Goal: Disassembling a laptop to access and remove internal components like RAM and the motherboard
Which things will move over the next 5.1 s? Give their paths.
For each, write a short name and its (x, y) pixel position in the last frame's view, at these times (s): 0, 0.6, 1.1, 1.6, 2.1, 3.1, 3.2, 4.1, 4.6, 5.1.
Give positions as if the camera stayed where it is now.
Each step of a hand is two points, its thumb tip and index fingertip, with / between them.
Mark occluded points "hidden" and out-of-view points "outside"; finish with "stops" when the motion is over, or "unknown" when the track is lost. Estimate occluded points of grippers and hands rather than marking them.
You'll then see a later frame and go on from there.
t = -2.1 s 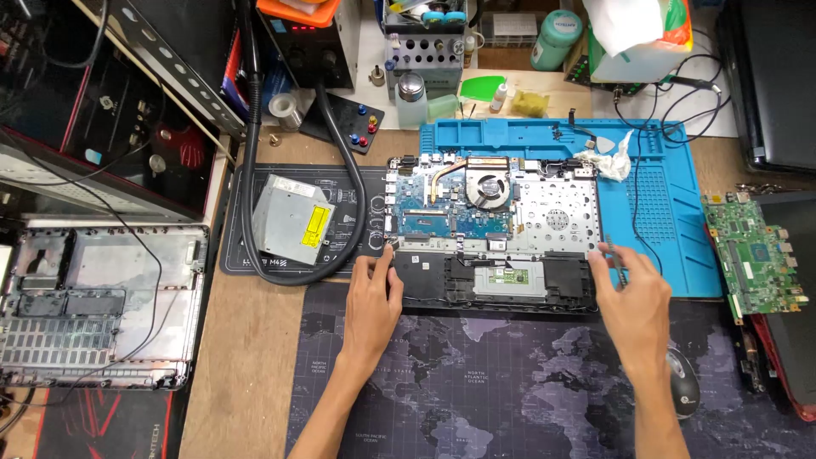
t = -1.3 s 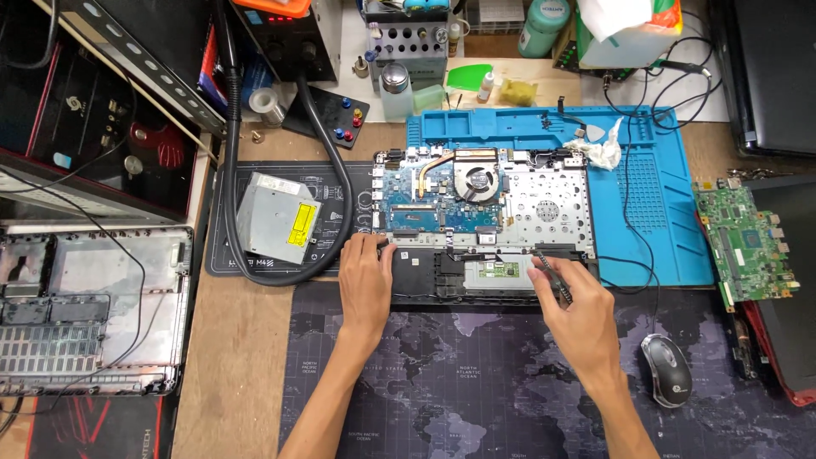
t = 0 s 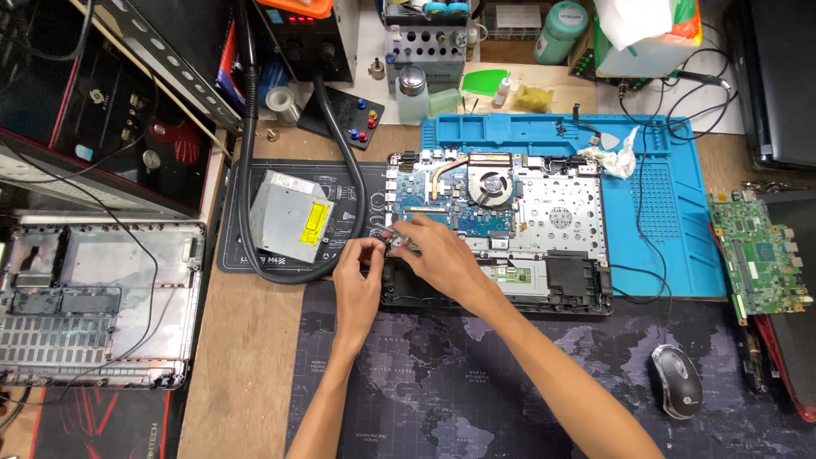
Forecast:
metal tweezers: (398, 238) (392, 236) (403, 230) (479, 246) (474, 258) (472, 344) (468, 347) (476, 334) (476, 329) (486, 327)
left hand: (379, 247)/(384, 248) (381, 248)/(380, 250) (380, 251)/(384, 244) (404, 267)/(398, 247) (402, 271)/(402, 246) (404, 271)/(400, 249) (404, 269)/(401, 249) (388, 232)/(396, 215) (390, 227)/(397, 206) (372, 216)/(388, 216)
right hand: (394, 252)/(394, 239) (392, 239)/(395, 238) (401, 229)/(406, 234) (455, 245)/(461, 255) (458, 254)/(442, 229) (464, 330)/(462, 316) (461, 331)/(459, 316) (473, 324)/(468, 312) (470, 321)/(467, 307) (476, 319)/(474, 307)

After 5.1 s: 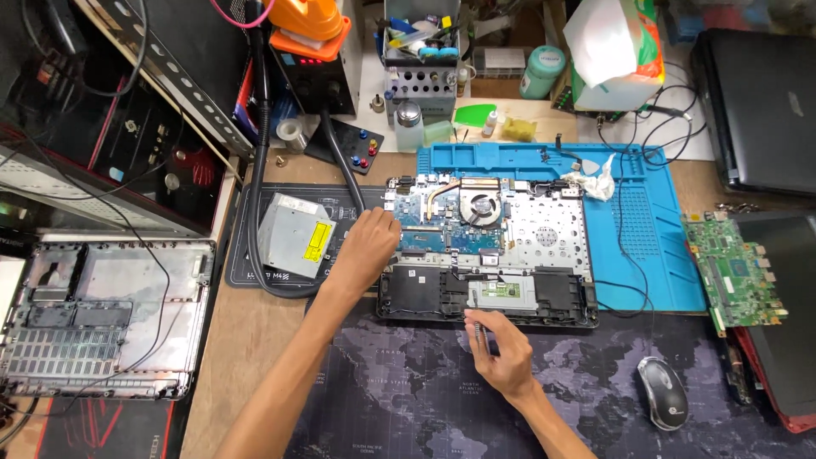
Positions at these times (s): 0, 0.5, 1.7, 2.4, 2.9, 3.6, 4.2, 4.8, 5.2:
metal tweezers: (479, 335) (489, 317) (503, 304) (501, 306) (494, 304) (505, 293) (528, 294) (521, 280) (498, 274)
small black laptop part: hidden hidden (442, 315) (454, 313) (445, 300) (461, 295) (477, 299) (436, 270) (368, 209)
left hand: (373, 234)/(389, 234) (372, 244)/(387, 242) (438, 299)/(440, 298) (447, 306)/(453, 304) (436, 293)/(440, 295) (459, 300)/(464, 281) (474, 302)/(479, 301) (437, 274)/(437, 263) (365, 209)/(369, 208)
right hand: (470, 328)/(468, 316) (474, 311)/(473, 296) (480, 322)/(463, 317) (463, 317)/(449, 328) (449, 325)/(454, 296) (473, 293)/(462, 301) (490, 295)/(488, 300) (503, 283)/(490, 290) (492, 285)/(471, 289)

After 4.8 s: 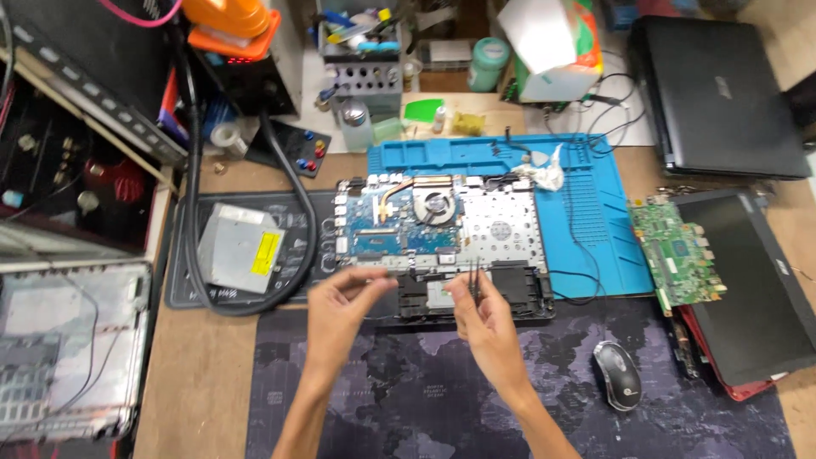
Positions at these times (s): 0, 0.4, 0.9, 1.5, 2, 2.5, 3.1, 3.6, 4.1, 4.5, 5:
metal tweezers: (474, 282) (452, 277) (457, 299) (424, 170) (385, 67) hidden hidden hidden hidden hidden hidden
small black laptop part: (390, 277) (319, 216) (327, 212) stops
left hand: (390, 282)/(389, 271) (314, 217)/(318, 216) (309, 260)/(328, 234) (339, 242)/(344, 226) (336, 240)/(343, 225) (326, 241)/(338, 224) (332, 241)/(340, 223) (337, 250)/(346, 231) (342, 288)/(337, 257) (325, 274)/(316, 246) (330, 257)/(308, 231)
right hand: (457, 287)/(445, 294) (446, 289)/(427, 294) (437, 291)/(425, 280) (401, 157)/(404, 155) (370, 75)/(376, 82) (366, 77)/(368, 79) (430, 203)/(445, 214) (510, 271)/(525, 254) (524, 273)/(539, 262) (548, 276)/(552, 282) (546, 275)/(551, 279)

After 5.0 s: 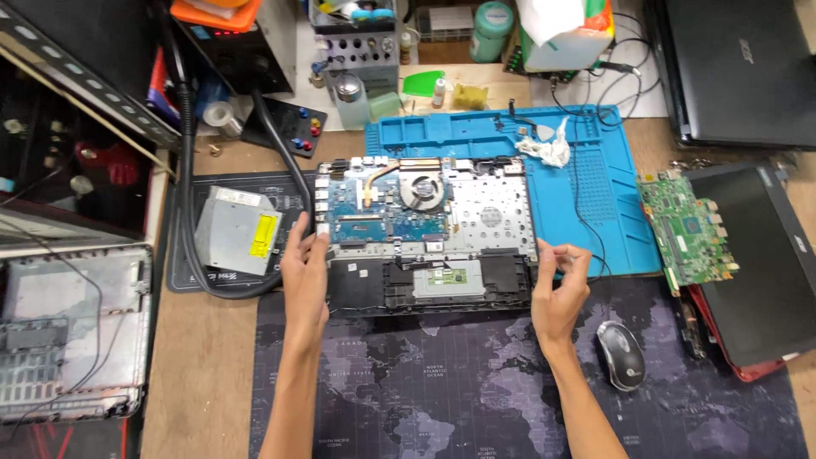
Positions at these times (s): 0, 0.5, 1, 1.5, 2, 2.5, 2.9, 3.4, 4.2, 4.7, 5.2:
black laptop bottom cover: (70, 333) (70, 333) (70, 333) (70, 333) (70, 333) (70, 333) (32, 342) (94, 371) (149, 408) (141, 317) (262, 235)
left hand: (324, 237)/(302, 212) (337, 245)/(323, 210) (355, 254)/(344, 218) (354, 239)/(353, 209) (325, 237)/(336, 219) (149, 281)/(134, 270) (139, 284)/(130, 278) (156, 345)/(136, 275) outside outside (50, 329)/(24, 283)
right hand: (546, 253)/(551, 258) (541, 249)/(549, 254) (534, 252)/(536, 252) (523, 254)/(523, 254) (381, 307)/(381, 302) (314, 346)/(312, 342) (315, 345)/(315, 340) (317, 343)/(315, 337) (321, 334)/(319, 325) (335, 295)/(338, 266) (410, 239)/(424, 212)

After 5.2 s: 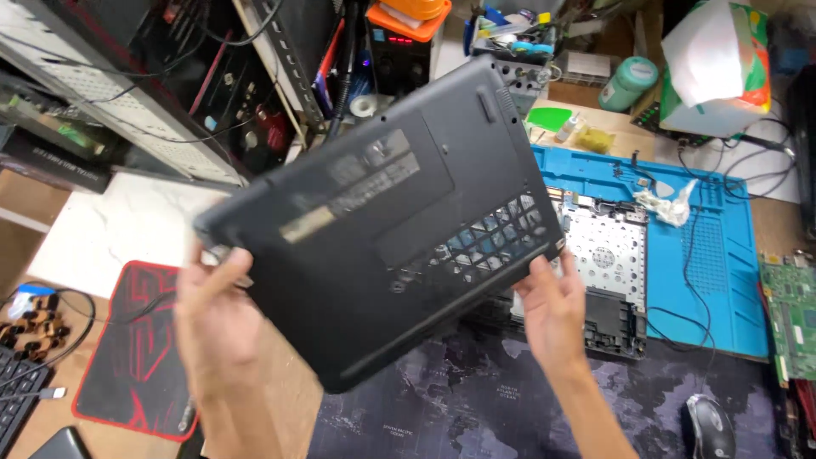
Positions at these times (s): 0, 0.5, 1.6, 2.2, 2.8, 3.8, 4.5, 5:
black laptop bottom cover: (389, 223) (494, 332) (497, 258) (513, 266) stops
black pry tool: hidden hidden hidden hidden hidden (529, 107) (612, 259) (581, 280)
left hand: (239, 257)/(220, 214) (422, 331)/(421, 314) (367, 223)/(390, 206) (414, 231)/(399, 209) (415, 179)/(408, 167) (413, 176)/(416, 190) (534, 268)/(539, 237) (536, 276)/(542, 239)
right hand: (535, 261)/(548, 239) (602, 231)/(594, 208) (635, 300)/(640, 270) (625, 261)/(633, 242) (591, 224)/(603, 199) (549, 105)/(553, 99) (636, 261)/(657, 256) (606, 302)/(590, 287)

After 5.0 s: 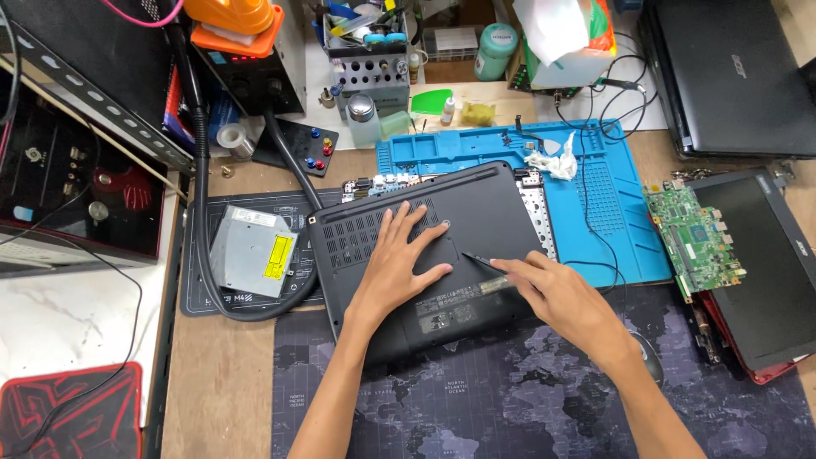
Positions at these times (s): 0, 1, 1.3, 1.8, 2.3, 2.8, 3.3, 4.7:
black pry tool: (488, 263) (469, 266) (467, 266) (465, 264) (485, 259) (460, 265) (446, 255) hidden
left hand: (450, 268)/(447, 229) (451, 269)/(447, 228) (453, 273)/(446, 228) (455, 274)/(446, 227) (452, 267)/(431, 240) (450, 265)/(429, 240) (442, 264)/(429, 239) (417, 275)/(388, 253)
right hand: (515, 279)/(499, 267) (483, 278)/(479, 275) (469, 273)/(471, 267) (461, 268)/(463, 264) (476, 261)/(482, 256) (461, 271)/(444, 241) (446, 254)/(446, 236) (432, 270)/(442, 237)

